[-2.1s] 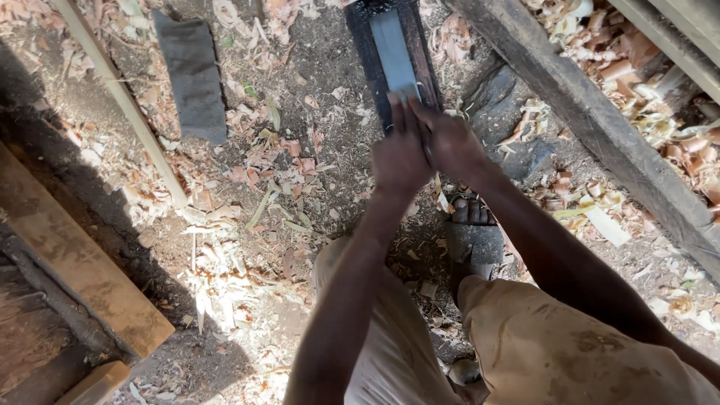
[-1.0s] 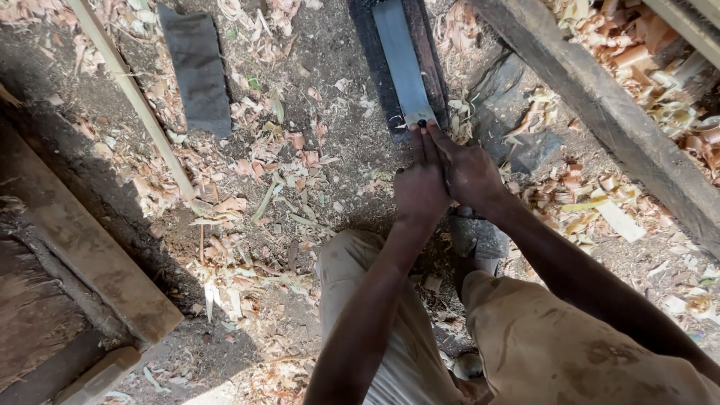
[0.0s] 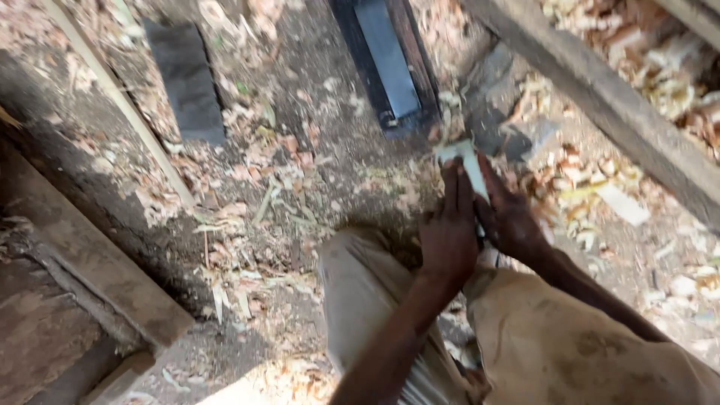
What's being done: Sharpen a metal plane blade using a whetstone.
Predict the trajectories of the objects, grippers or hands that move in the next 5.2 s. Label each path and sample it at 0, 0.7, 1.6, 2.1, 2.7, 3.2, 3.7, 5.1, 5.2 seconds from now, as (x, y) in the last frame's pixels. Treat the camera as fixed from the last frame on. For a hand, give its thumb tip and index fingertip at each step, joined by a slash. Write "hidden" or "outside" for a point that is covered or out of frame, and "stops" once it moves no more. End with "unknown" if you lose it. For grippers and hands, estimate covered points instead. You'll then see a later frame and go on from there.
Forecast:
slotted metal plane blade: (467, 180) (494, 156) (388, 104) (387, 103) (407, 83) (396, 68) (423, 116) (399, 173) (396, 169)
blue-grey whetstone in dark wooden holder: (387, 58) (397, 70) (345, 80) stops
left hand: (467, 229)/(460, 172) (389, 156)/(399, 149) (400, 170)/(391, 126) (404, 160)/(388, 117) (424, 130)/(413, 91) (412, 115)/(396, 81) (410, 156)/(411, 133) (426, 161)/(427, 172) (420, 165)/(414, 174)
right hand: (475, 199)/(475, 159) (492, 169)/(488, 128) (407, 114)/(375, 94) (389, 109)/(371, 98) (403, 77)/(408, 69) (386, 74)/(379, 62) (428, 130)/(419, 102) (464, 209)/(470, 186) (496, 213)/(515, 184)

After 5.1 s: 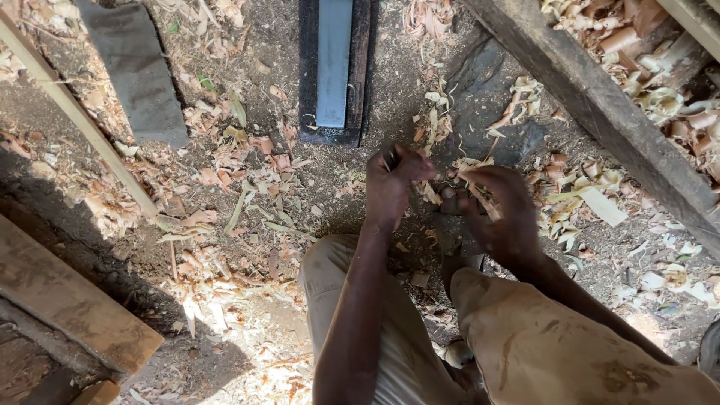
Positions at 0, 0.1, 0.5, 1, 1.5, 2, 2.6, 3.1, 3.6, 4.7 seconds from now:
slotted metal plane blade: (390, 160) (387, 155) (395, 150) (481, 186) (486, 203) (506, 187) (471, 185) (469, 182) (465, 180) (477, 175)
bunch of wood shavings with long orange strip: (491, 202) (491, 202) (487, 214) (502, 170) (505, 173) (522, 165) (526, 148) (543, 140) (520, 122) hidden
left hand: (419, 147)/(420, 159) (413, 151)/(407, 161) (404, 155)/(396, 155) (485, 209)/(477, 197) (496, 201)/(489, 202) (498, 200)/(494, 193) (466, 191)/(459, 184) (470, 173)/(459, 184) (473, 175)/(456, 180) (471, 193)/(476, 136)
right hand: (460, 198)/(467, 174) (491, 202)/(512, 171) (480, 213)/(480, 200) (512, 167)/(516, 149) (499, 150)/(505, 189) (524, 137)/(517, 165) (503, 124)/(483, 140) (560, 96)/(561, 117) (513, 99)/(496, 125) (488, 136)/(481, 118)

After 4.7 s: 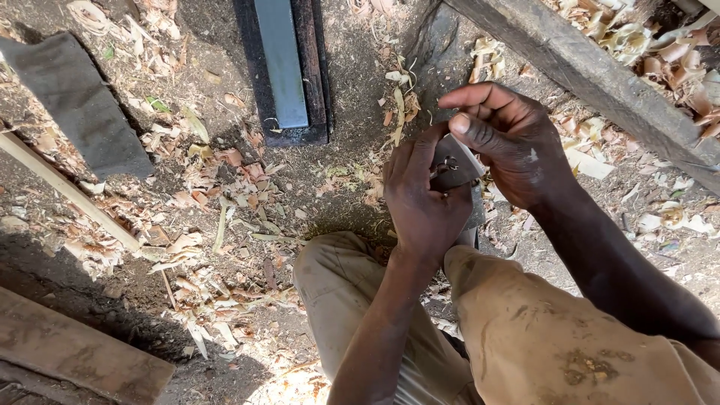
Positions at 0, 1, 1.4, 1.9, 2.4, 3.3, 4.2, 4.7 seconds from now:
slotted metal plane blade: (452, 164) (406, 146) (386, 159) (389, 163) (394, 155) (396, 179) (403, 136) (362, 99)
blue-grey whetstone in dark wooden holder: (281, 58) (281, 58) (281, 58) (281, 58) (281, 58) (281, 58) (264, 57) (282, 82)
left hand: (449, 184)/(444, 124) (405, 159)/(400, 107) (392, 145)/(392, 107) (322, 149)/(402, 110) (393, 163)/(390, 125) (389, 143)/(390, 114) (259, 155)/(258, 143) (321, 167)/(316, 156)
right hand: (456, 124)/(446, 105) (452, 118)/(432, 112) (422, 152)/(430, 118) (410, 164)/(417, 129) (444, 126)/(423, 125) (402, 149)/(397, 124) (411, 124)/(403, 101) (367, 95)/(364, 65)

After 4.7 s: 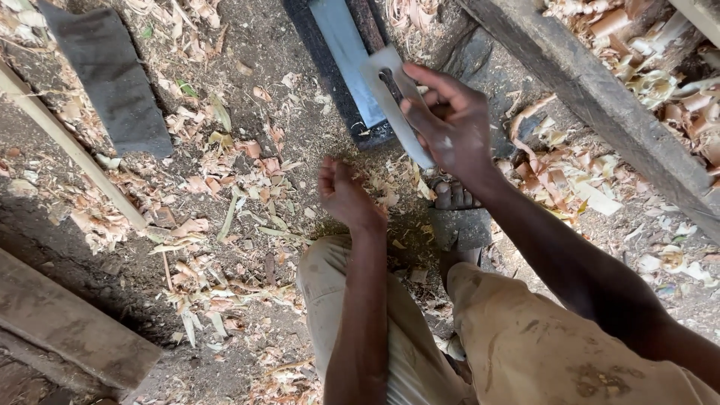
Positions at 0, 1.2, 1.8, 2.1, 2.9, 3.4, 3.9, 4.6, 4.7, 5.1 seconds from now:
slotted metal plane blade: (401, 104) (365, 51) (356, 52) (378, 99) (371, 71) (386, 70) (398, 126) (398, 121) (408, 137) (363, 27)
left hand: (344, 165)/(340, 154) (389, 79)/(343, 17) (390, 97)/(349, 34) (413, 130)/(375, 83) (404, 94)/(368, 42) (410, 99)/(383, 49) (421, 165)/(391, 105) (418, 156)/(393, 100) (436, 175)/(404, 120) (395, 68)/(365, 11)
right hand: (407, 100)/(408, 71) (354, 36)/(351, 11) (361, 51)/(357, 33) (393, 101)/(384, 82) (385, 66)/(367, 47) (393, 66)/(381, 56) (401, 121)/(391, 106) (396, 122)/(389, 110) (412, 141)/(403, 122) (372, 26)/(369, 52)

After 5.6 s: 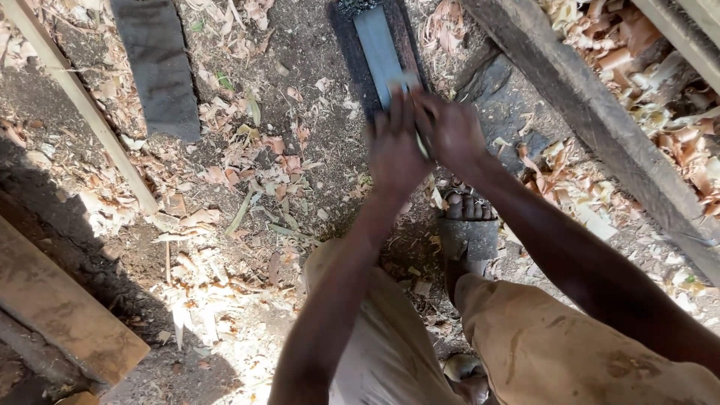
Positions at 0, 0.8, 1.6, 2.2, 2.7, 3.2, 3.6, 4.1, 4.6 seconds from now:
slotted metal plane blade: (412, 109) (426, 169) (447, 222) (488, 224) (503, 229) (493, 212) (511, 230) (510, 222) (520, 218)
bunch of curled wood shavings: (551, 178) (551, 178) (536, 215) (552, 198) (540, 193) (580, 202) (559, 185) (550, 194) (560, 162)
left hand: (428, 146)/(407, 92) (448, 222)/(458, 165) (468, 222)/(477, 215) (483, 243)/(479, 214) (500, 243)/(500, 210) (489, 220)/(485, 201) (506, 242)/(501, 214) (527, 228)/(534, 210) (535, 236)/(532, 209)
right hand: (410, 113)/(406, 100) (448, 191)/(448, 179) (514, 231)/(516, 205) (545, 187)/(555, 176) (536, 163)/(530, 192) (592, 180)/(579, 192) (566, 166)/(545, 194) (549, 169)/(548, 162) (563, 135)/(543, 169)

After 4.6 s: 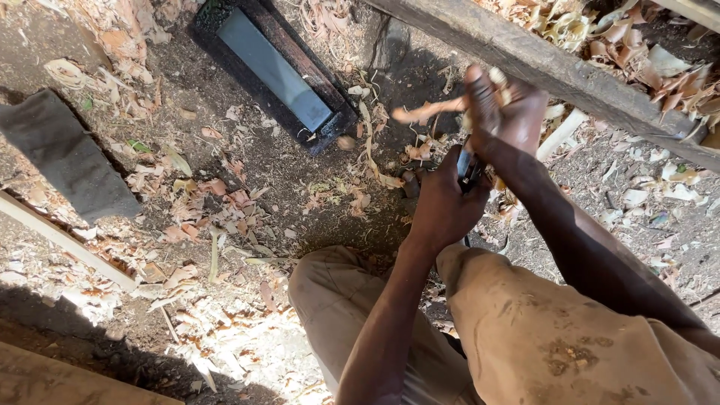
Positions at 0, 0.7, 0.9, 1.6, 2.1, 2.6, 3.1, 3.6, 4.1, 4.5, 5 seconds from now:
slotted metal plane blade: (467, 169) (458, 182) (449, 176) (447, 175) (346, 143) (255, 62) (250, 48) (283, 98) (225, 36) (294, 80) (295, 96)
bunch of curled wood shavings: (484, 99) (496, 96) (523, 128) hidden hidden hidden hidden hidden hidden hidden hidden
left hand: (486, 183)/(478, 155) (479, 197)/(470, 190) (472, 193)/(462, 183) (471, 189)/(466, 183) (340, 120)/(361, 122) (305, 124)/(254, 85) (312, 76)/(240, 33) (324, 113)/(278, 79) (264, 59)/(225, 28) (336, 110)/(294, 76) (336, 116)/(295, 80)
right hand: (476, 69)/(474, 109) (485, 72)/(497, 95) (494, 136)/(509, 132) (444, 123)/(445, 109) (372, 145)/(355, 129) (272, 58)/(258, 36) (258, 43)/(241, 23) (284, 97)/(270, 87) (248, 48)/(231, 38) (306, 85)/(288, 69) (300, 103)/(282, 91)

